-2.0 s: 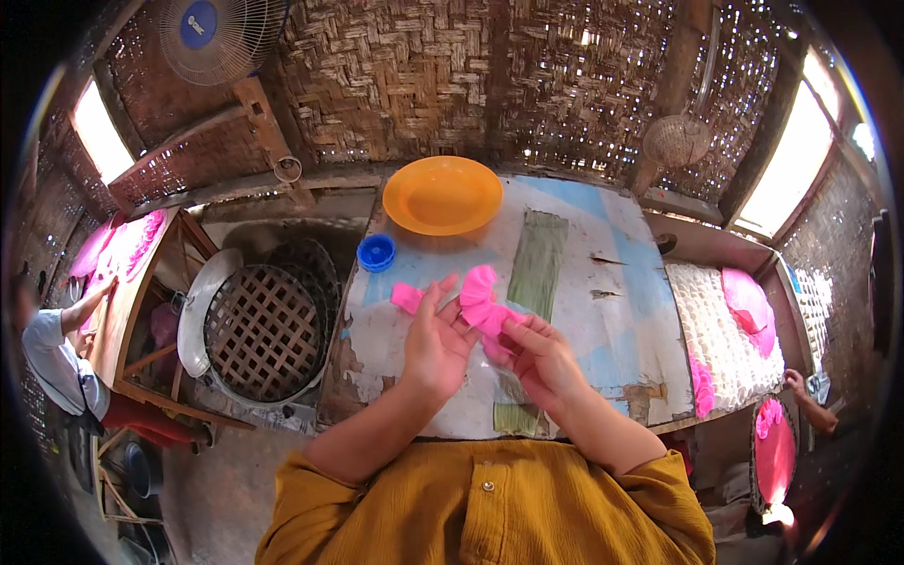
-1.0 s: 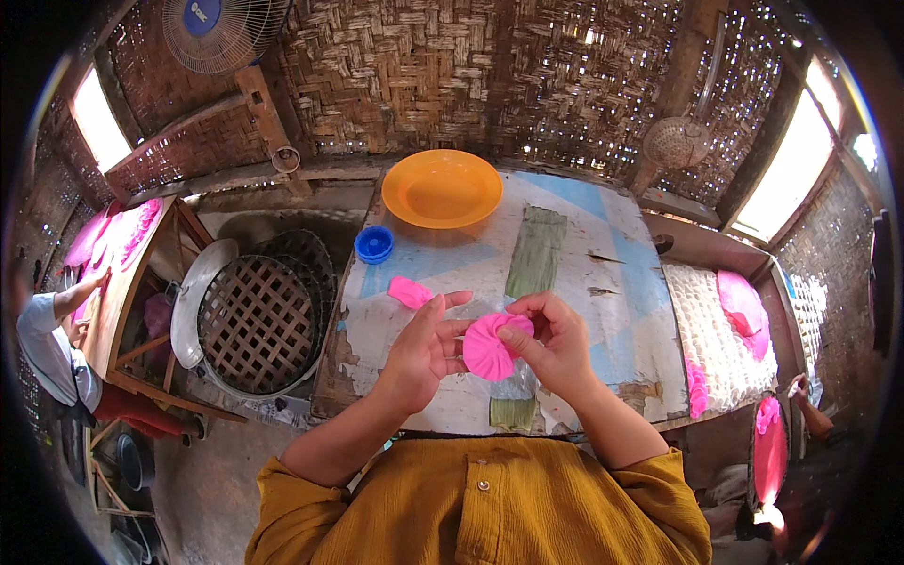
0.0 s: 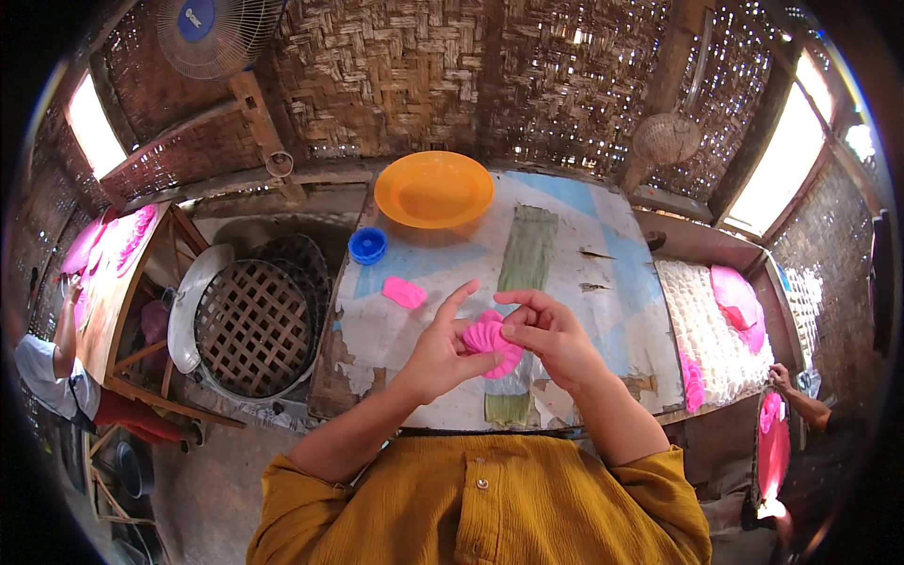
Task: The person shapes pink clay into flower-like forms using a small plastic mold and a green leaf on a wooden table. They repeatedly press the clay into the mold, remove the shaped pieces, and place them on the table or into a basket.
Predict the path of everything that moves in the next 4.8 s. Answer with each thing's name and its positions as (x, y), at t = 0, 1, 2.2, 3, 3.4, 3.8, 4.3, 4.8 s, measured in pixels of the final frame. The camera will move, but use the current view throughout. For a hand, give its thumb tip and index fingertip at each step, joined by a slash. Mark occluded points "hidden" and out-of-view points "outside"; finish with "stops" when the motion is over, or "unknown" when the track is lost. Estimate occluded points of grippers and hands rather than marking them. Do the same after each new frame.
pink pleated dough flower: (492, 343) (605, 306) (621, 313) stops
flattened pink dough lump: (493, 323) (493, 323) (563, 299) (517, 347) (513, 337) (524, 283) (529, 249) hidden
clear round plastic sheet: (508, 374) (508, 374) (503, 319) (488, 353) (491, 357) (511, 310) (520, 268) (460, 340)
left hand: (497, 359)/(472, 285) (460, 323)/(449, 283) (479, 282)/(484, 274) (499, 435)/(504, 419) (503, 432)/(505, 421) (503, 432)/(501, 426) (507, 426)/(507, 410) (457, 330)/(446, 275)
right hand: (506, 330)/(499, 300) (619, 293)/(625, 270) (549, 313)/(556, 296) (513, 357)/(529, 341) (515, 370)/(532, 335) (518, 299)/(543, 281) (520, 229)/(544, 232) (551, 270)/(553, 295)

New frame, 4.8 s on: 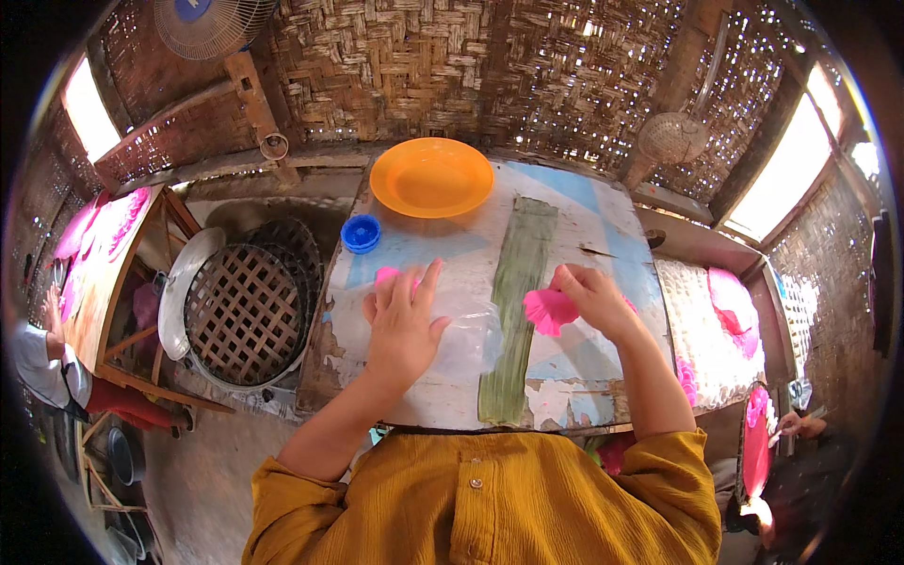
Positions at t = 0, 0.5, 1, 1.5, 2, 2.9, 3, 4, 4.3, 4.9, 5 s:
pink pleated dough flower: (548, 311) (510, 315) (491, 313) (482, 316) (482, 318) (487, 306) (483, 306) (488, 342) (493, 338) (471, 317) (469, 307)
clear round plastic sheet: (455, 336) (440, 323) stops
left hand: (451, 325)/(441, 268) (492, 310)/(488, 286) (481, 315)/(472, 285) (479, 320)/(470, 293) (476, 319)/(460, 297) (481, 309)/(485, 294) (483, 311)/(483, 294) (487, 338)/(487, 318) (487, 333)/(477, 303) (469, 318)/(471, 297) (450, 305)/(462, 292)
right hand: (552, 267)/(552, 292) (561, 256)/(500, 296) (539, 272)/(490, 305) (509, 290)/(480, 307) (493, 313)/(485, 313) (506, 308)/(496, 306) (500, 312)/(497, 308) (498, 335)/(481, 282) (501, 329)/(490, 274) (500, 326)/(491, 277) (494, 336)/(489, 295)

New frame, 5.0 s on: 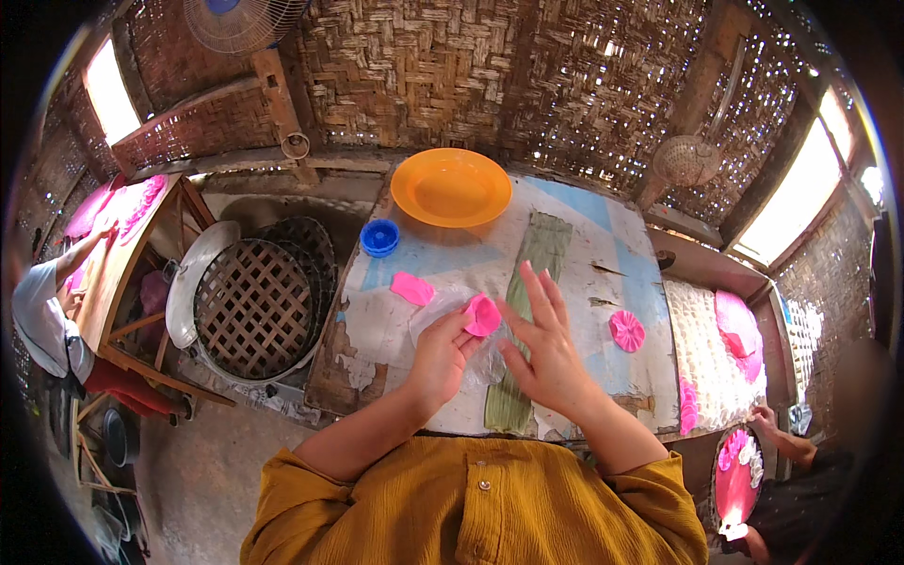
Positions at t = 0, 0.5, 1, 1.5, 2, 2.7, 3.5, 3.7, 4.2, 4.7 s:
pink pleated dough flower: (626, 331) (626, 331) (626, 331) (623, 328) (604, 310) (459, 356) (483, 360) (494, 368) (723, 325) (680, 410)
pink pleated dough flower: (482, 316) (525, 312) (634, 328) (626, 331) (601, 311) (457, 354) (475, 359) (484, 367) (710, 322) (675, 411)
left hand: (464, 313)/(475, 301) (454, 302)/(487, 297) (460, 304)/(493, 298) (465, 307)/(490, 298) (466, 287)/(490, 281) (434, 264)/(467, 251) (423, 269)/(456, 242) (437, 280)/(476, 254) (350, 346)/(350, 300) (262, 315)/(255, 288)
right hand: (505, 345)/(503, 305) (526, 329)/(521, 314) (636, 341)/(637, 325) (634, 342)/(629, 330) (618, 330)/(591, 308) (495, 393)/(473, 355) (512, 359)/(504, 322) (495, 368)/(488, 330) (711, 327)/(731, 305) (672, 417)/(688, 412)

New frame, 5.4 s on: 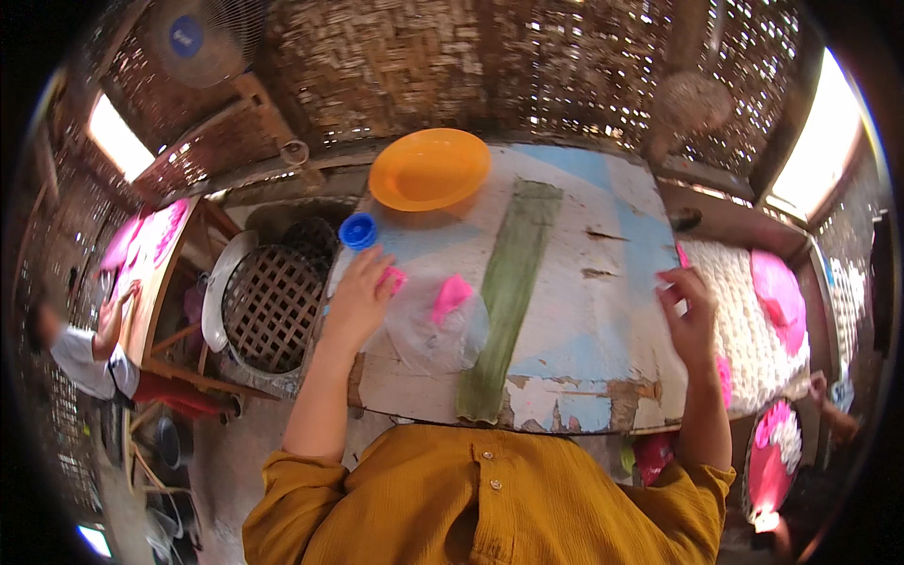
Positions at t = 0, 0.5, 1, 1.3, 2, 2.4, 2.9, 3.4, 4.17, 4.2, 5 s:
flattened pink dough lump: (451, 297) (443, 300) (450, 301) (521, 309) hidden hidden hidden hidden hidden hidden hidden
pink dough block: (391, 280) (387, 289) (444, 301) (519, 310) (557, 295) (563, 293) hidden hidden hidden hidden hidden
clear round plastic sheet: (436, 323) (436, 323) (436, 323) (436, 323) (386, 209) (428, 188) (278, 347) outside outside outside hidden
green banana leaf strip: (507, 297) (507, 297) (507, 297) (507, 297) (520, 294) (526, 293) (498, 171) (214, 445) outside outside hidden
orange plastic plate: (429, 169) (429, 169) (429, 169) (429, 169) (443, 168) (465, 157) (258, 267) outside outside outside hidden
left hand: (389, 278)/(385, 257) (388, 302)/(382, 273) (446, 299)/(468, 294) (468, 312)/(449, 274) (388, 167)/(377, 172) (422, 163)/(417, 166) (238, 312)/(245, 311) outside outside outside unknown
right hand: (662, 294)/(662, 277) (458, 305)/(433, 291) (451, 256)/(433, 258) (521, 255)/(517, 274) (528, 294)/(555, 305) (541, 287)/(559, 292) (547, 182)/(552, 181) (242, 459)/(239, 451) outside outside unknown

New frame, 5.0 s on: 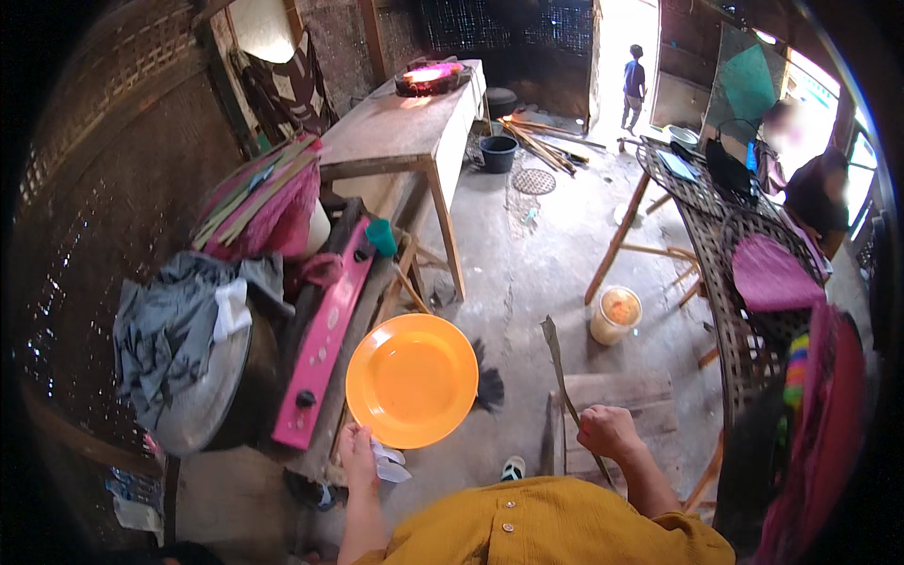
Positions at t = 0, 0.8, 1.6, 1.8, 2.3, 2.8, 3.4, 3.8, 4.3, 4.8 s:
pink dough block: hidden (598, 260) (528, 119) (503, 99) (424, 107) (413, 115) (402, 136) (410, 138) (394, 125) (394, 100)
clear round plastic sheet: (388, 462) (395, 206) (371, 176) (368, 185) (388, 181) (401, 152) (392, 159) stops
green banana leaf strip: (572, 403) (583, 239) (503, 113) (481, 96) (414, 112) (406, 122) stops
orange plastic plate: (411, 380) (383, 167) (347, 161) (345, 168) (352, 159) (362, 140) stops
left hand: (364, 426)/(364, 426) (367, 191)/(369, 196) (349, 166)/(351, 171) (348, 176)/(351, 182) (366, 161)/(370, 172) (394, 134)/(381, 140) (377, 136)/(388, 138) (383, 138)/(397, 140) (380, 134)/(378, 130) (382, 115)/(381, 110)
right hand: (584, 431)/(589, 428) (594, 257)/(598, 257) (525, 120)/(526, 119) (500, 101)/(502, 100) (417, 109)/(418, 110) (401, 115)/(409, 120) (383, 118)/(372, 126) (368, 150)/(355, 152) (390, 112)/(374, 117) (414, 101)/(396, 95)

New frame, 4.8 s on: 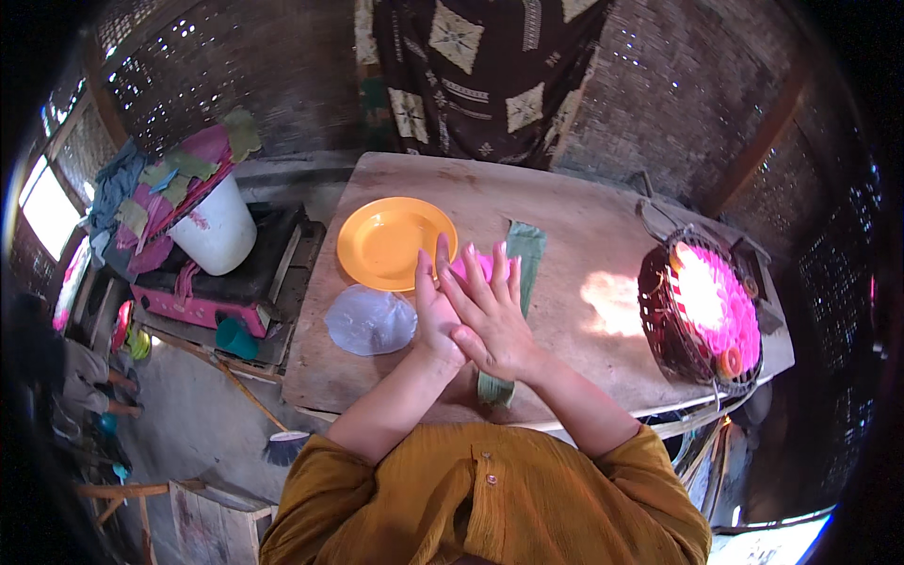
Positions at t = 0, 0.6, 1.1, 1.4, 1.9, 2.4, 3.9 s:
pink dough block: (473, 268) (525, 316) (507, 329) (467, 289) (480, 341) (545, 318) (493, 308)
left hand: (413, 262)/(457, 246) (496, 260)/(506, 229) (473, 304)/(492, 257) (437, 267)/(462, 264) (437, 283)/(475, 295) (496, 325)/(490, 328) (433, 283)/(458, 214)
right hand: (443, 332)/(441, 270) (498, 340)/(517, 264) (525, 271)/(499, 306) (525, 266)/(485, 272) (456, 345)/(480, 331) (571, 285)/(531, 298) (474, 328)/(499, 193)

